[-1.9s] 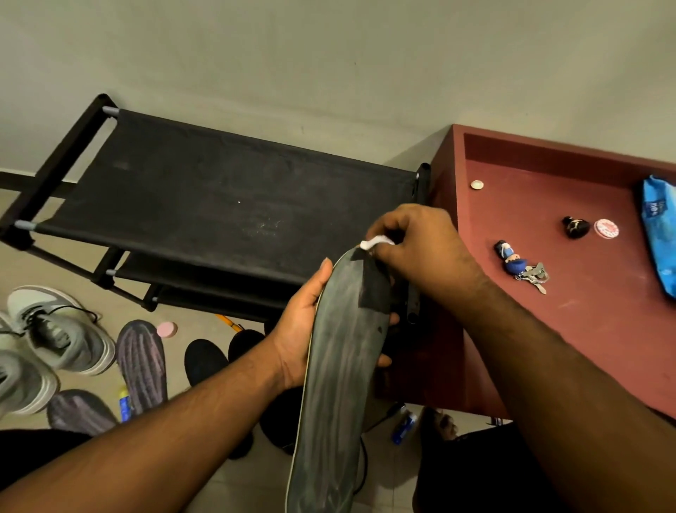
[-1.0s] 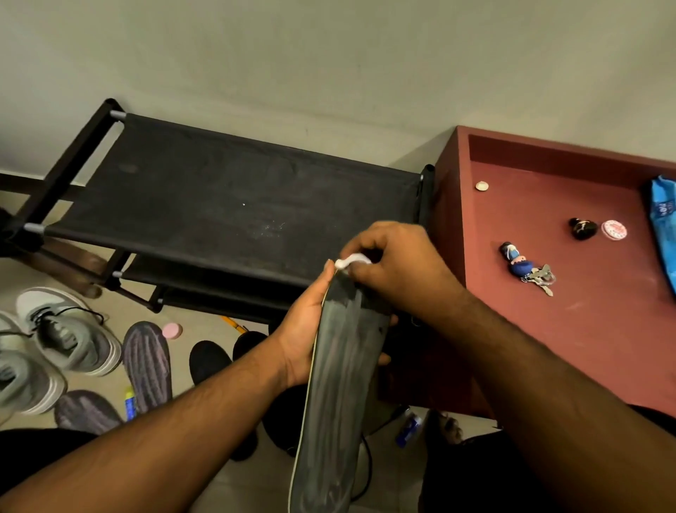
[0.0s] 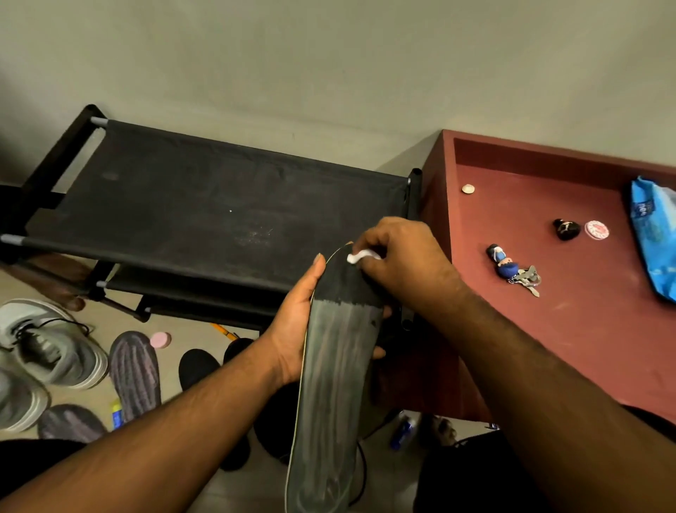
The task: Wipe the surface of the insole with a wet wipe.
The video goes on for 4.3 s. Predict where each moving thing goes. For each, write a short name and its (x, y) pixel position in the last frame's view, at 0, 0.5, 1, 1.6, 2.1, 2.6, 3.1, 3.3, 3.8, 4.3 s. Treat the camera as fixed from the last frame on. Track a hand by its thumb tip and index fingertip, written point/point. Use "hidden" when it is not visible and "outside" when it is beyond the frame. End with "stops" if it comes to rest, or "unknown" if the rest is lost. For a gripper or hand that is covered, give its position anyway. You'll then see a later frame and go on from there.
black insole with yellow-green edge: (336, 370) (333, 362) (324, 357) (328, 355) (337, 339) (342, 341) (340, 340) (343, 344) (344, 347) (331, 356)
folded white wet wipe: (363, 255) (367, 260) (360, 283) (357, 291) (359, 272) (359, 264) (352, 280) (355, 271) (355, 254) (340, 261)
left hand: (323, 257)/(378, 281) (314, 247)/(370, 269) (306, 240)/(361, 263) (309, 241)/(360, 260) (306, 235)/(367, 258) (316, 242)/(371, 263) (325, 247)/(374, 275) (328, 250)/(378, 275) (327, 257)/(374, 273) (313, 264)/(367, 286)
right hand: (358, 255)/(348, 252) (363, 262)/(352, 258) (352, 291)/(345, 287) (352, 297)/(342, 294) (354, 277)/(344, 274) (353, 264)/(345, 263) (346, 287)/(339, 285) (351, 275)/(344, 271) (348, 257)/(342, 249) (334, 263)/(326, 259)

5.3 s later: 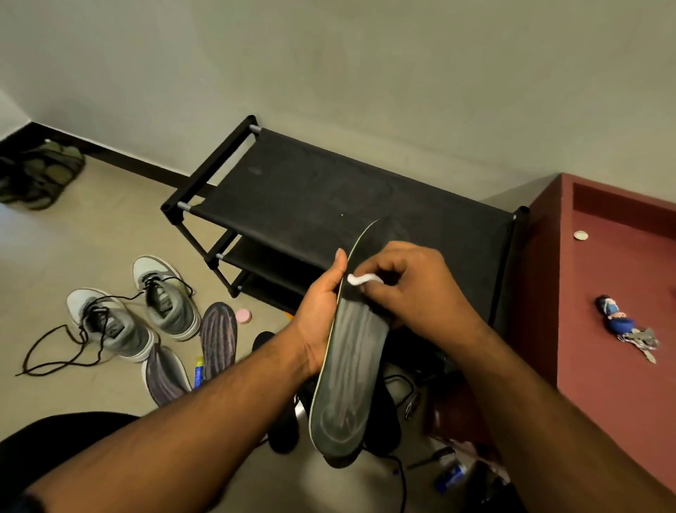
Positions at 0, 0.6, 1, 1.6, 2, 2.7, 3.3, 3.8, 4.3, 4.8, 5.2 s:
black insole with yellow-green edge: (358, 333) (369, 336) (329, 329) (318, 286) (325, 285) (326, 280) (322, 280) (312, 263) (328, 270) (331, 277) (328, 271)
folded white wet wipe: (364, 278) (379, 271) (346, 287) (335, 279) (344, 295) (338, 287) (333, 299) (326, 293) (326, 277) (322, 287) (309, 298)
left hand: (349, 250)/(400, 282) (361, 274)/(402, 293) (312, 265)/(369, 298) (301, 231)/(354, 265) (298, 237)/(350, 260) (299, 242)/(354, 273) (295, 243)/(346, 268) (282, 233)/(343, 255) (303, 238)/(358, 270) (320, 250)/(352, 269) (317, 247)/(342, 269)
right hand: (360, 280)/(351, 274) (376, 273)/(367, 268) (341, 286)/(334, 286) (331, 282)/(319, 280) (341, 297)/(327, 295) (335, 289)/(323, 285) (332, 300)/(320, 298) (324, 293)/(313, 292) (327, 275)/(320, 271) (320, 283)/(316, 278) (307, 298)/(301, 293)

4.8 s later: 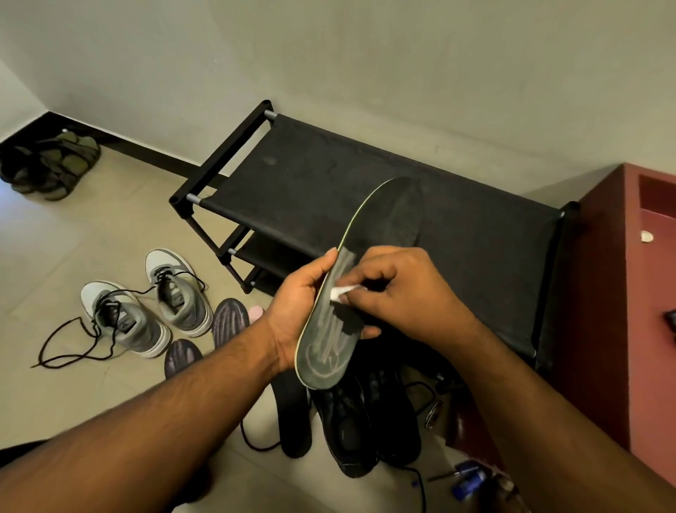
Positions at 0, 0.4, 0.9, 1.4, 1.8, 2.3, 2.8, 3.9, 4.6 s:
black insole with yellow-green edge: (354, 280) (351, 273) (353, 275) (356, 276) (362, 278) (361, 274) (365, 264) (337, 239) (343, 239)
folded white wet wipe: (343, 292) (329, 304) (331, 293) (332, 289) (354, 268) (345, 277) (330, 297) (310, 321) (336, 289)
left hand: (341, 250)/(378, 272) (338, 245)/(367, 271) (341, 246)/(372, 275) (342, 248)/(376, 279) (345, 249)/(384, 277) (343, 245)/(381, 280) (338, 246)/(378, 284) (298, 236)/(364, 264) (307, 236)/(362, 261)
right hand: (341, 287)/(337, 282) (327, 304)/(319, 299) (331, 291)/(324, 287) (332, 287)/(323, 283) (353, 267)/(345, 263) (342, 274)/(334, 270) (330, 300)/(317, 291) (318, 317)/(304, 310) (345, 290)/(332, 280)

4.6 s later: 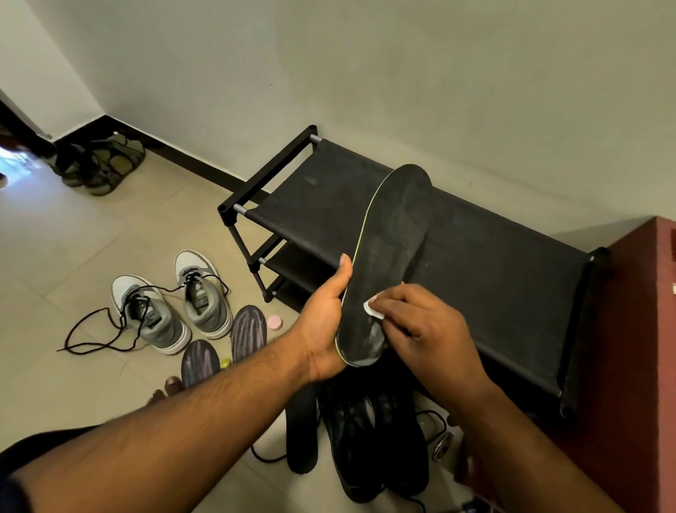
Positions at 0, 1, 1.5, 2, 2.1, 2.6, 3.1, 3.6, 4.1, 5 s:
black insole with yellow-green edge: (382, 262) (341, 245) (347, 255) (344, 250) (340, 248) (336, 253) (335, 251) (342, 251) (359, 259) (361, 265)
folded white wet wipe: (373, 309) (361, 326) (366, 323) (357, 332) (386, 313) (366, 323) (374, 330) (386, 323) (390, 315) (402, 308)
left hand: (349, 257)/(397, 284) (314, 239)/(377, 260) (328, 249)/(379, 272) (318, 245)/(384, 273) (313, 240)/(383, 270) (311, 241)/(381, 277) (309, 243)/(380, 275) (323, 248)/(388, 281) (339, 256)/(401, 290) (340, 255)/(405, 289)
right hand: (381, 310)/(370, 300) (354, 326)/(353, 314) (360, 323)/(358, 312) (355, 332)/(349, 315) (380, 313)/(377, 302) (361, 325)/(358, 309) (369, 327)/(363, 321) (381, 320)/(376, 317) (384, 313)/(379, 311) (396, 308)/(392, 308)

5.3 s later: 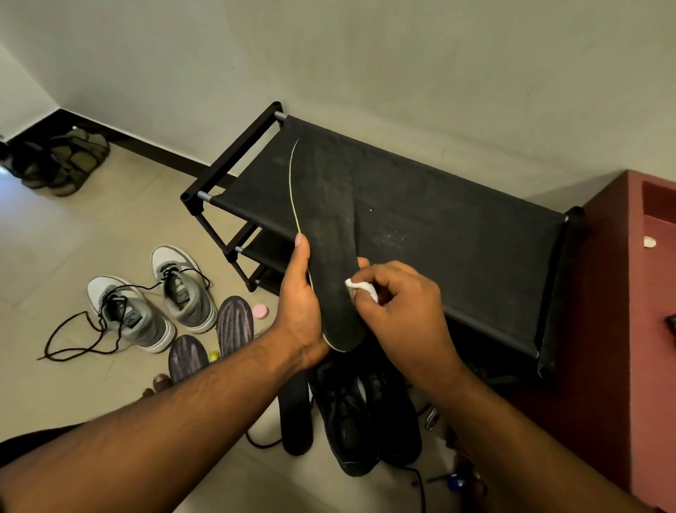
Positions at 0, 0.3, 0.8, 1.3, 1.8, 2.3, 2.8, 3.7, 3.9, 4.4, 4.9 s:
black insole with yellow-green edge: (328, 238) (318, 226) (305, 229) (296, 250) (317, 270) (324, 275) (331, 281) (341, 290) (342, 285) (344, 292) (348, 298)
folded white wet wipe: (361, 289) (355, 294) (358, 296) (354, 301) (360, 290) (356, 291) (352, 289) (335, 299) (356, 291) (363, 289) (363, 290)
left hand: (306, 231)/(374, 260) (293, 222)/(366, 253) (285, 217)/(356, 249) (236, 200)/(321, 208) (265, 213)/(355, 235) (277, 218)/(363, 247) (290, 226)/(372, 255) (307, 233)/(371, 258) (312, 235)/(370, 254) (310, 228)/(375, 250) (325, 246)/(372, 252)
right hand: (358, 286)/(351, 282) (352, 294)/(341, 289) (352, 295)/(349, 287) (348, 300)/(344, 297) (353, 288)/(346, 288) (347, 290)/(344, 292) (346, 291)/(340, 285) (333, 303)/(324, 294) (351, 289)/(348, 287) (361, 288)/(356, 284) (362, 289)/(358, 286)

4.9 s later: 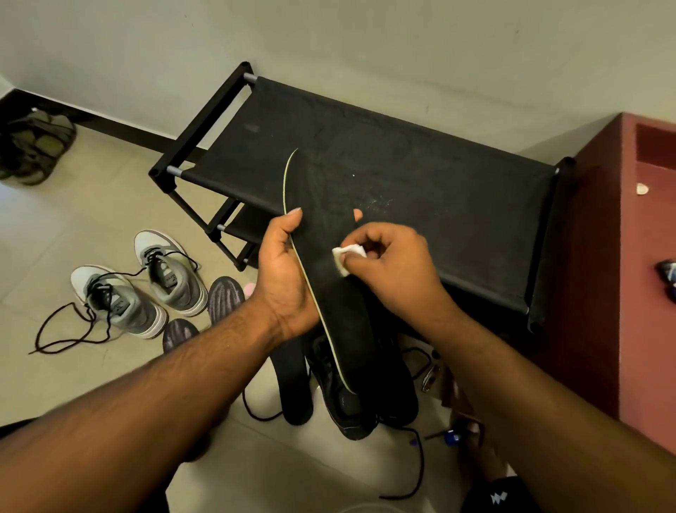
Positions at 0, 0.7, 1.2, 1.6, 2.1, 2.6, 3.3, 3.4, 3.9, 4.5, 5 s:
black insole with yellow-green edge: (332, 267) (346, 283) (348, 302) (342, 299) (343, 296) (338, 316) (344, 331) (353, 347) (348, 320) (351, 323) (340, 311)
folded white wet wipe: (348, 257) (347, 250) (334, 260) (359, 249) (367, 248) (360, 256) (370, 263) (382, 236) (354, 260) (383, 240) (377, 255)
left hand: (303, 213)/(356, 218) (298, 205)/(366, 214) (290, 201)/(366, 219) (298, 203)/(361, 218) (284, 197)/(362, 217) (303, 197)/(368, 227) (314, 207)/(375, 244) (330, 222)/(391, 267) (309, 203)/(378, 235) (310, 208)/(378, 239) (293, 197)/(360, 228)
right hand: (346, 256)/(342, 254) (341, 251)/(339, 248) (328, 261)/(324, 258) (354, 249)/(351, 247) (366, 251)/(361, 246) (359, 257)/(358, 254) (369, 264)/(368, 259) (380, 236)/(381, 231) (351, 259)/(352, 252) (383, 238)/(379, 238) (377, 256)/(373, 252)

